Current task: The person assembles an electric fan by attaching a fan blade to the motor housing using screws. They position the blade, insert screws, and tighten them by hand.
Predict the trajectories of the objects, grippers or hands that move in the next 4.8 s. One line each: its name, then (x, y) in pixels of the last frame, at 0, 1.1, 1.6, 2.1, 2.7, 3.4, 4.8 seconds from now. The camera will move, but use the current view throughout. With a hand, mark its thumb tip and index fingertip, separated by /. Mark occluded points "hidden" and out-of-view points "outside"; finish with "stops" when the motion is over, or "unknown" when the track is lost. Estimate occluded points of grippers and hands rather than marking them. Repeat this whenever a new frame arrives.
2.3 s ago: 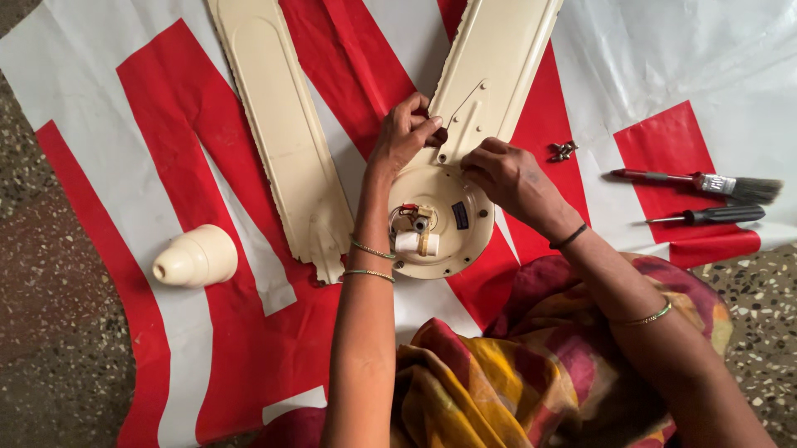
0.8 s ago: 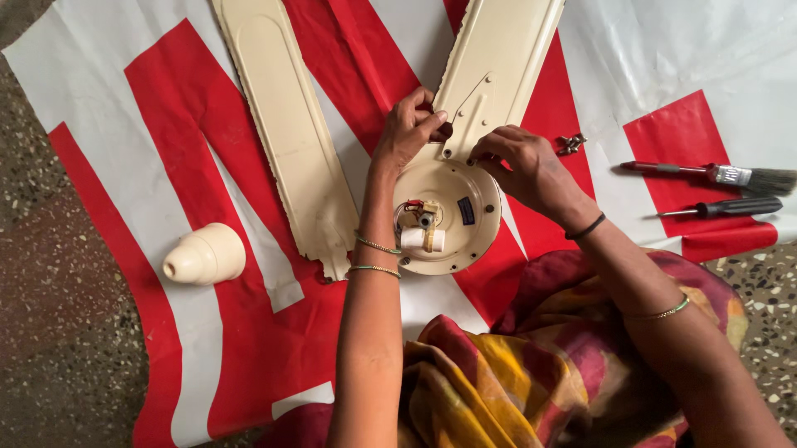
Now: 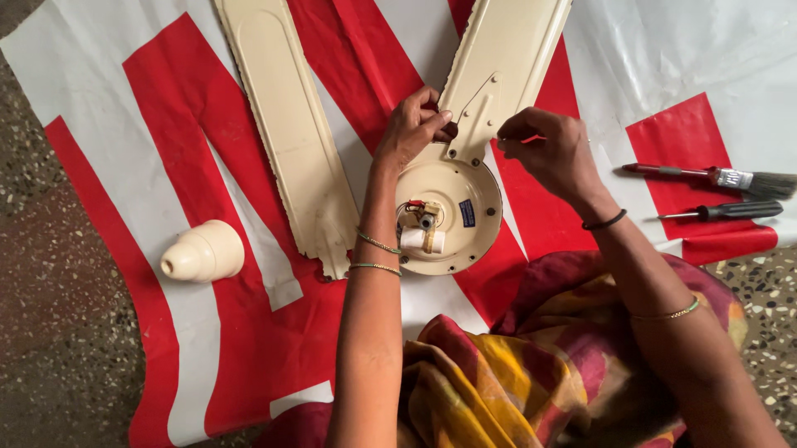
small metal screw: (501, 139) hidden hidden (473, 162) (473, 164) (473, 163) (478, 168)
right hand: (503, 145)/(504, 134) (520, 125)/(520, 113) (518, 126)/(518, 114) (485, 162)/(482, 151) (477, 168)/(478, 162) (480, 166)/(479, 158) (483, 172)/(481, 162)

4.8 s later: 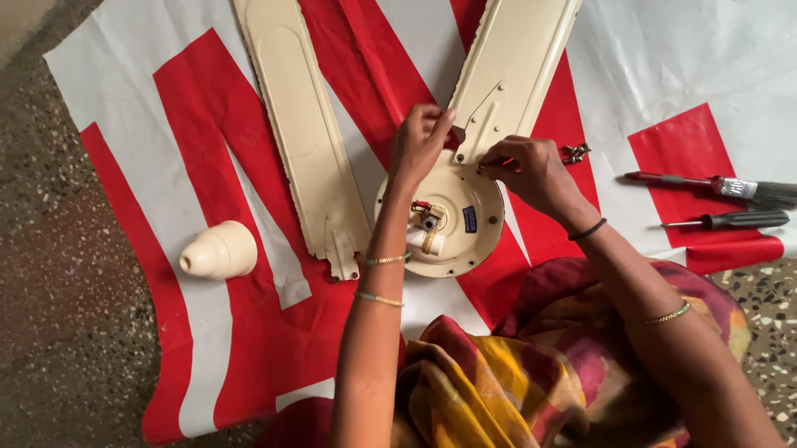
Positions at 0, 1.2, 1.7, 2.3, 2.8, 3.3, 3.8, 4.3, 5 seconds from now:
cream fan blade: (517, 56) (509, 70) (510, 73) (506, 75) (507, 75) (509, 73) (517, 59) (538, 47) (555, 29)
small metal screw: (481, 167) (482, 157) (483, 156) (492, 160) (495, 160) (488, 150) hidden hidden hidden
left hand: (454, 114)/(440, 113) (462, 113)/(454, 100) (460, 113)/(450, 95) (458, 112)/(449, 95) (458, 109)/(448, 91) (461, 105)/(452, 86) (473, 193)/(415, 153) (443, 227)/(441, 186) (480, 223)/(466, 190)
right hand: (486, 171)/(484, 162) (490, 162)/(487, 152) (489, 160)/(490, 152) (502, 163)/(499, 160) (502, 167)/(500, 158) (499, 152)/(497, 143) (539, 98)/(538, 117) (555, 100)/(555, 116) (582, 106)/(578, 116)

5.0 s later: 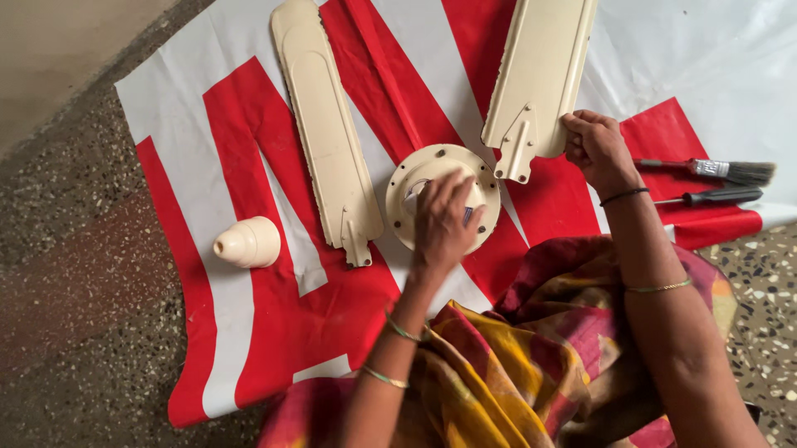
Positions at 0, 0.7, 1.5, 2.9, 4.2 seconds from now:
cream fan blade: (544, 56) (654, 33) (682, 73) (673, 81) (676, 81)
small metal screw: hidden hidden hidden (525, 185) (501, 188)
left hand: (482, 208)/(470, 179) (530, 217)/(529, 204) (539, 166)/(553, 163) (548, 172)/(561, 177) (554, 178)/(564, 185)
right hand: (569, 118)/(565, 127) (584, 140)/(583, 151) (587, 164)/(586, 174) (535, 189)/(543, 179) (511, 189)/(506, 181)

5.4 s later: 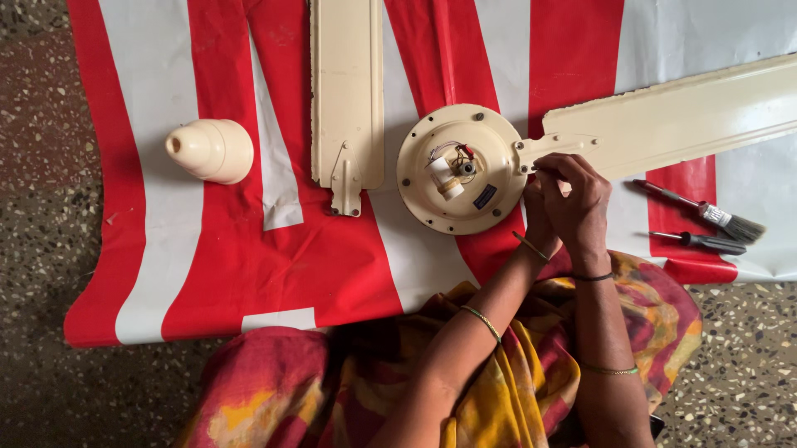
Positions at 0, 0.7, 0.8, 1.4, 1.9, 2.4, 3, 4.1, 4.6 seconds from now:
cream fan blade: (687, 117) (688, 114) (687, 115) (688, 115) (692, 117) (694, 121) (696, 117) (702, 116) (704, 117)
left hand: (556, 184)/(557, 194) (563, 187)/(565, 187) (564, 189)/(565, 189) (555, 183)/(559, 187) (542, 177)/(554, 174) (548, 184)/(547, 176) (547, 184)/(545, 173) (560, 193)/(547, 174) (555, 191)/(547, 175)
right hand: (546, 172)/(541, 162) (543, 172)/(540, 162) (544, 172)/(540, 162) (536, 173)/(531, 164) (533, 174)/(529, 166) (531, 176)/(528, 167) stops

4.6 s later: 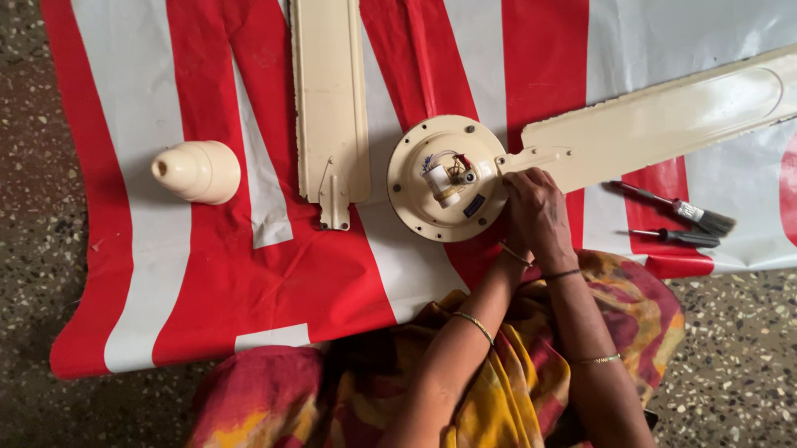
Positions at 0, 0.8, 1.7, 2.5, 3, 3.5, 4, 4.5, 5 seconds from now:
cream fan blade: (666, 121) (670, 117) (666, 117) (668, 118) (669, 117) (666, 115) (670, 110) (679, 107) (670, 110)
left hand: (534, 196)/(526, 180) (538, 193)/(527, 176) (535, 192)/(532, 175) (532, 191)/(531, 173) (531, 172)/(544, 169) stops
right hand: (508, 187)/(509, 178) (506, 186)/(511, 178) (503, 187)/(508, 176) (502, 184)/(513, 176) (643, 191)/(650, 197) (662, 208)/(675, 215) (621, 179)/(627, 177) (639, 179)/(636, 179) (654, 174)/(661, 160)

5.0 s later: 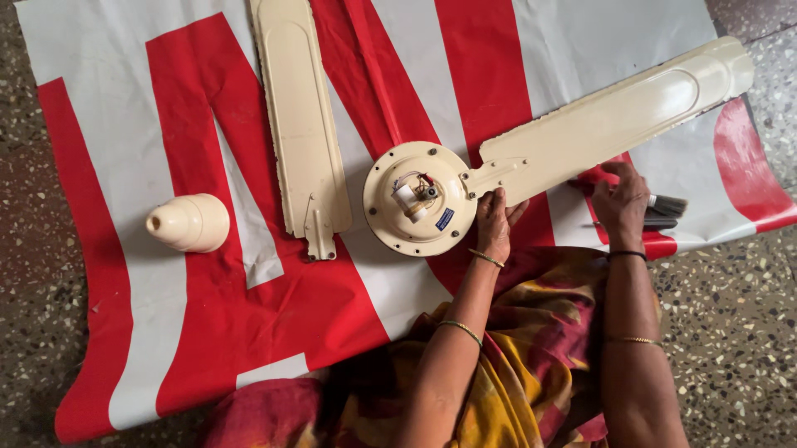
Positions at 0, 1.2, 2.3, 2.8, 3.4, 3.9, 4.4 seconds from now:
cream fan blade: (608, 123) (610, 135) (615, 199) (617, 197) (612, 198) (628, 187) (623, 189)
round cream fan motor housing: (421, 199) (421, 200) (423, 208) (423, 208) (427, 211) stops
small pile of screws: hidden hidden (534, 170) (516, 174) (493, 114) stops
left hand: (500, 187)/(509, 184) (500, 195)/(510, 190) (495, 234)/(506, 234) (496, 235)/(507, 238) (502, 233)/(509, 243) (510, 225)/(520, 227) (509, 224)/(521, 226)
right hand: (610, 181)/(614, 168) (624, 165)/(629, 148) (580, 172)/(562, 172) (534, 166)/(514, 176) (564, 140)/(557, 146) (584, 187)/(577, 184) (574, 219)/(582, 223)

